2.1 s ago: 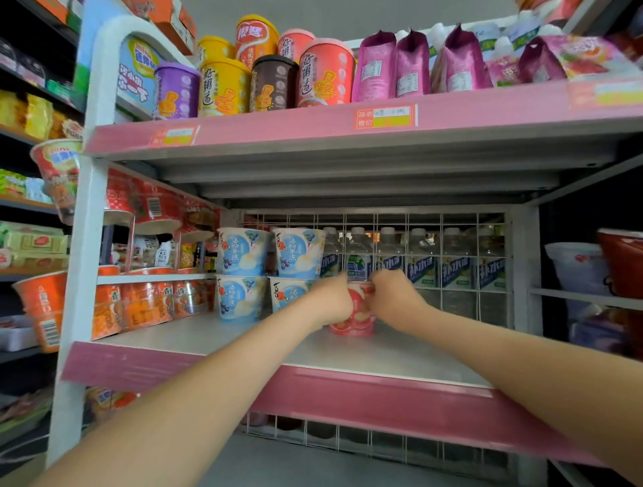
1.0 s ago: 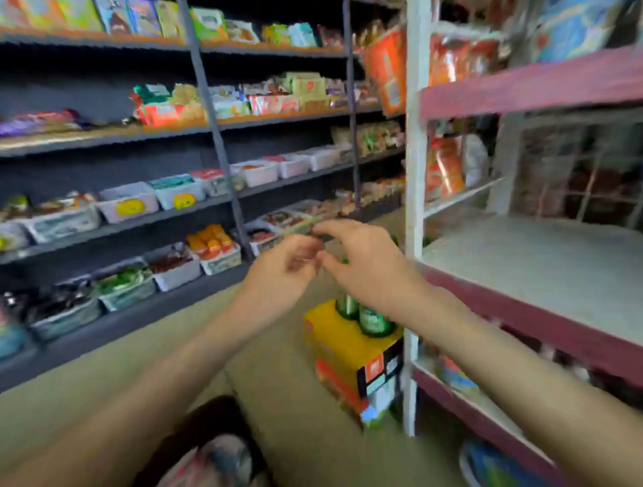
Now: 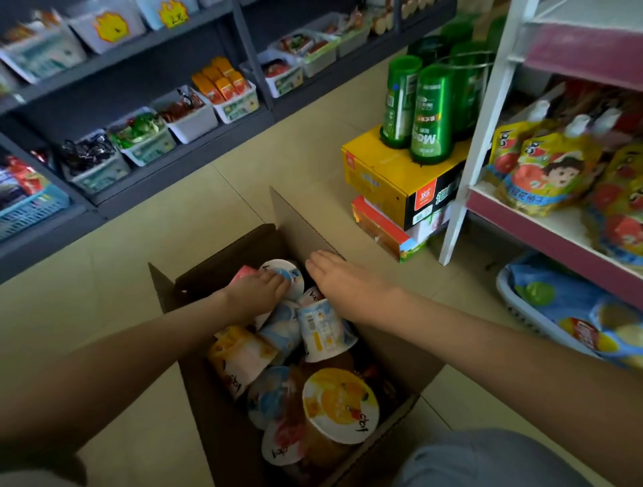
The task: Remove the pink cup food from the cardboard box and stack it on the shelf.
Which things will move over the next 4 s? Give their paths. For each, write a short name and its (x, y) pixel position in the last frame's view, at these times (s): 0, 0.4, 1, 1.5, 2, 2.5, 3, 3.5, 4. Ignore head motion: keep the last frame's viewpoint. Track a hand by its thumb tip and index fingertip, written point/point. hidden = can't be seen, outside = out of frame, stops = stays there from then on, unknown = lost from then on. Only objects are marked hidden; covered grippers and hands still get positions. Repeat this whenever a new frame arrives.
pink jelly cup: (244, 278) (264, 215) hidden hidden hidden hidden hidden hidden hidden
left hand: (266, 299)/(293, 272) (281, 257)/(267, 160) unknown
right hand: (330, 279)/(303, 249) (297, 260)/(300, 185) unknown

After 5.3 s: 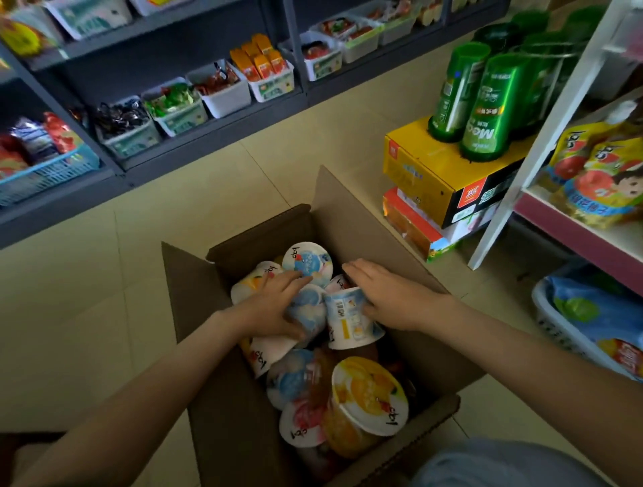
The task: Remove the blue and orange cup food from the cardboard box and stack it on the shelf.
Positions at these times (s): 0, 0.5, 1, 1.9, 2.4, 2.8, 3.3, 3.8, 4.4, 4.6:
blue jelly cup: (352, 317) (345, 318) (329, 248) hidden hidden hidden hidden hidden hidden hidden
left hand: (315, 338)/(311, 274) (335, 307)/(339, 273) (329, 287)/(338, 182) unknown
right hand: (361, 298)/(343, 256) (362, 331)/(322, 291) (341, 243)/(344, 215) unknown

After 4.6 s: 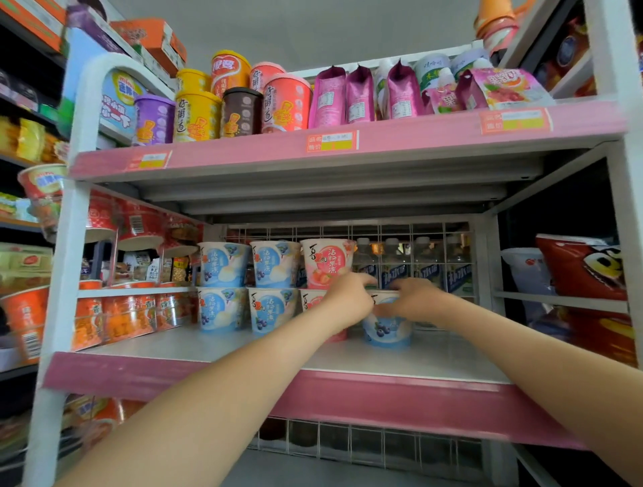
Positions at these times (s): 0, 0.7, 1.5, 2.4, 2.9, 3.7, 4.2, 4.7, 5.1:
blue jelly cup: (387, 319) (392, 318) (241, 297) (184, 319) stops
left hand: (367, 296)/(378, 278) (362, 293)/(384, 274) (243, 270)/(248, 261) (174, 297)/(188, 281) outside unknown
right hand: (368, 311)/(387, 292) (374, 307)/(399, 289) (238, 262)/(252, 266) (186, 305)/(197, 292) outside unknown

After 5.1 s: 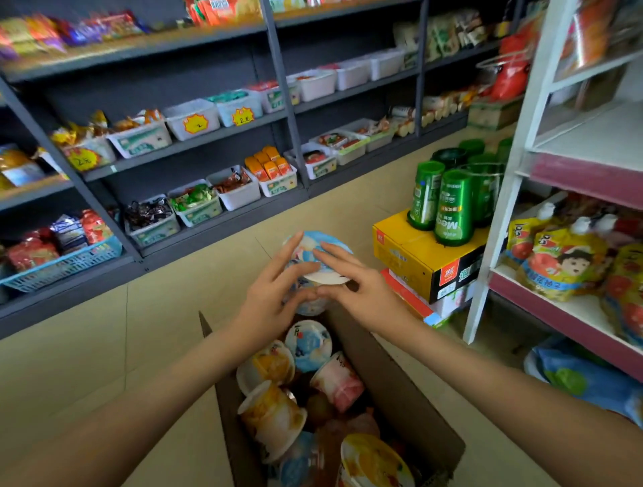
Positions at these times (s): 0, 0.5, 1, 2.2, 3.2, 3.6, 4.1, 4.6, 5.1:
blue jelly cup: (318, 269) outside hidden outside outside outside outside stops
left hand: (317, 283)/(318, 263) (529, 42)/(541, 4) unknown
right hand: (321, 287)/(316, 249) (545, 45)/outside unknown

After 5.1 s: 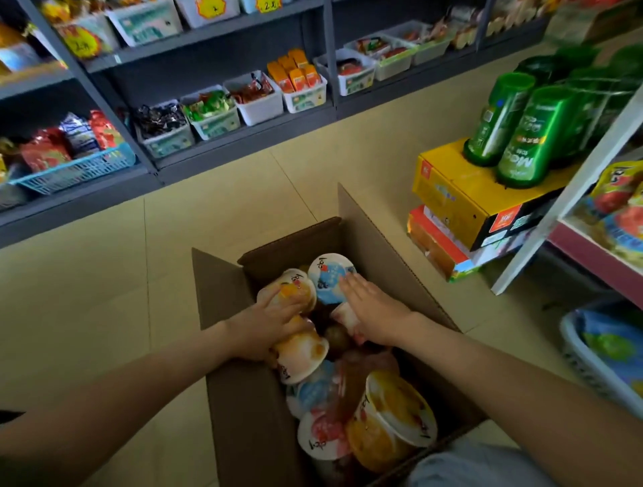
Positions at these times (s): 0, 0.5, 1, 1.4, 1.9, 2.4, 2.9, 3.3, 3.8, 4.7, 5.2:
orange jelly cup: (297, 351) (333, 239) (475, 103) hidden hidden hidden hidden hidden hidden hidden hidden
left hand: (278, 356)/(316, 317) (327, 279)/(315, 214) (448, 58)/(464, 41) unknown
right hand: (351, 318)/(343, 274) (324, 222)/(325, 218) (500, 85)/(451, 89) unknown

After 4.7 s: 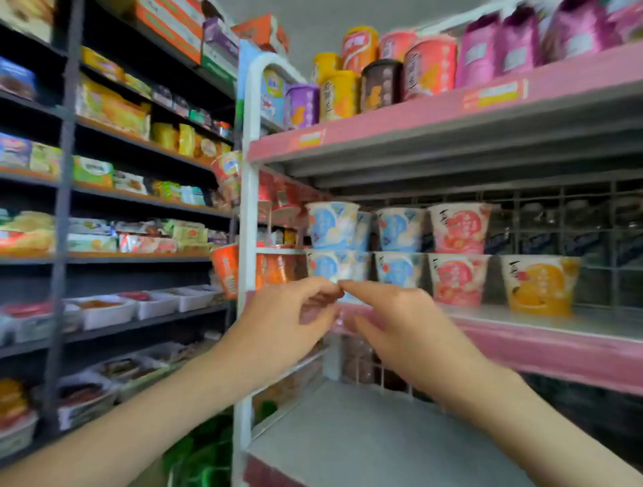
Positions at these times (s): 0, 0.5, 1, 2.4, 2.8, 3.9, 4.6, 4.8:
orange jelly cup: hidden hidden hidden (253, 389) (459, 267) (533, 221) (531, 229) (531, 226)
left hand: (337, 311)/(352, 296) outside unknown
right hand: (346, 313)/(326, 284) outside unknown

